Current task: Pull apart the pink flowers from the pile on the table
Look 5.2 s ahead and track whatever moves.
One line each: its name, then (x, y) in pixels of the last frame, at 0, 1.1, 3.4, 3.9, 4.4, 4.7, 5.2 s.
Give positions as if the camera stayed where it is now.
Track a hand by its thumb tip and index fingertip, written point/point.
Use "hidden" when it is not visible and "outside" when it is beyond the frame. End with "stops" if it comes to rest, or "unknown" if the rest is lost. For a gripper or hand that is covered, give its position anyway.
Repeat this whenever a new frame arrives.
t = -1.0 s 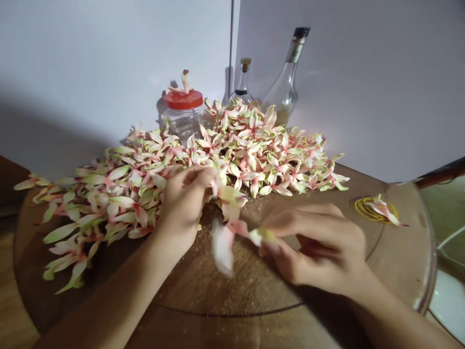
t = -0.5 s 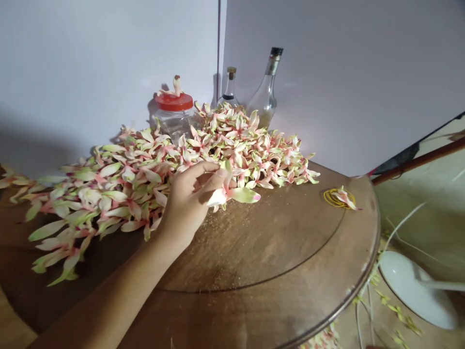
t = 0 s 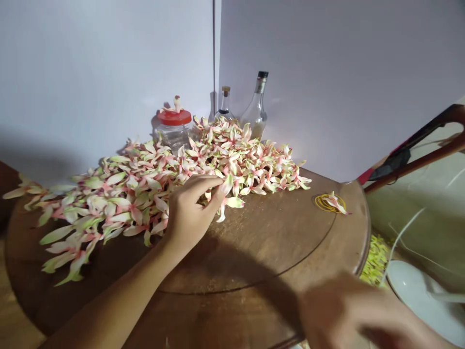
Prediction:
left hand: (224, 189)/(228, 186) (233, 193)/(230, 185) (311, 268)/(341, 181) unknown
right hand: (307, 330)/(286, 318) (230, 190)/(231, 193) unknown

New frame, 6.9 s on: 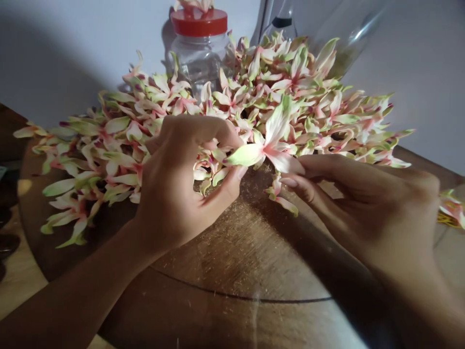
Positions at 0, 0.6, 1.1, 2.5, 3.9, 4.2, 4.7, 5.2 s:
pink flower with green tips: (266, 147) (261, 153) (262, 155) (265, 155) (250, 236) (250, 241) (255, 238) (266, 196)
right hand: (289, 180)/(291, 173) (284, 182)/(285, 181) (286, 187)/(288, 177) (283, 185)/(289, 193) unknown

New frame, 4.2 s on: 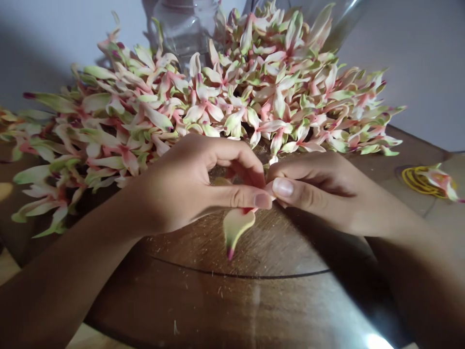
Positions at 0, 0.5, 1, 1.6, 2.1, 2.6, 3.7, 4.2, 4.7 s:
pink flower with green tips: (247, 211) (253, 207) (263, 164) (262, 161) (268, 158) (264, 165) (258, 151) (255, 136) (258, 135)
left hand: (269, 197)/(264, 193) (265, 189)/(263, 189) (245, 170)/(252, 176) (243, 163)/(250, 172) (253, 157)/(265, 153) (247, 167)/(247, 175) (238, 157)/(246, 150) (234, 149)/(245, 132) (241, 150)/(249, 152)
right hand: (269, 197)/(286, 217) (274, 197)/(278, 218) (257, 180)/(267, 197) (254, 173)/(269, 189) (264, 171)/(277, 189) (261, 181)/(274, 198) (278, 140)/(278, 178) (260, 162)/(260, 149) (273, 153)/(277, 171)

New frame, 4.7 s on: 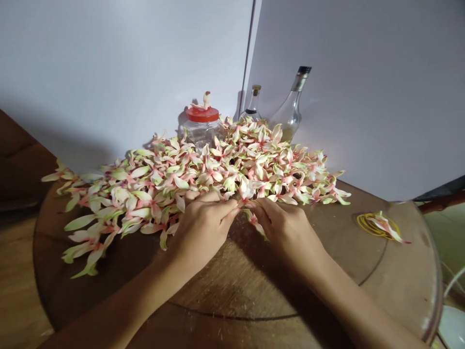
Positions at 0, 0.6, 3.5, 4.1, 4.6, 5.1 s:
pink flower with green tips: hidden hidden (227, 204) (240, 218) (243, 219) (244, 217)
left hand: (234, 207)/(239, 207) (233, 205)/(236, 209) (229, 198)/(225, 193) (249, 218)/(245, 201) (251, 217)/(249, 205) (247, 208)/(250, 205)
right hand: (253, 209)/(258, 220) (251, 209)/(251, 204) (319, 284)/(320, 278) (236, 206)/(242, 208) (242, 211)/(244, 212) (244, 211)/(245, 212)

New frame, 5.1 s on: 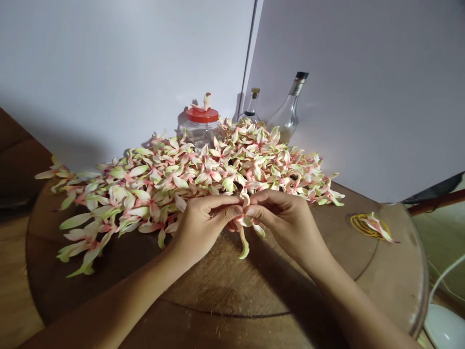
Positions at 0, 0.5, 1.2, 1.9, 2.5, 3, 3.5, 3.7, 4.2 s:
pink flower with green tips: (243, 216) (242, 214) (243, 214) (242, 211) (285, 232) hidden hidden hidden hidden
pink flower with green tips: hidden hidden hidden hidden (198, 186) (206, 191) (241, 225) (236, 218) (244, 225)
left hand: (245, 207)/(248, 204) (244, 205)/(249, 214) (245, 205)/(248, 216) (239, 206)/(243, 196) (204, 169)/(199, 178) (206, 172)/(207, 178) (248, 219)/(249, 203) (241, 206)/(238, 192) (248, 214)/(249, 206)
right hand: (243, 210)/(244, 212) (246, 208)/(245, 210) (246, 207)/(245, 210) (247, 209)/(240, 206) (294, 244)/(295, 237) unknown

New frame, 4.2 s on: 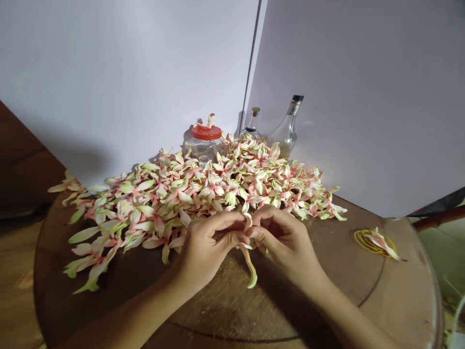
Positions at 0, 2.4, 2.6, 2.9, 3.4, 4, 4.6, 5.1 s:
pink flower with green tips: hidden (241, 229) (243, 232) (243, 232) (249, 243) (248, 239) (260, 252) hidden
pink flower with green tips: hidden hidden hidden hidden hidden hidden (212, 210) (233, 226)
left hand: (251, 231)/(252, 224) (241, 218)/(239, 209) (246, 227)/(240, 218) (242, 226)/(241, 223) (245, 234)/(249, 234) (247, 232)/(246, 231) (220, 199)/(213, 204) (235, 208)/(236, 220)

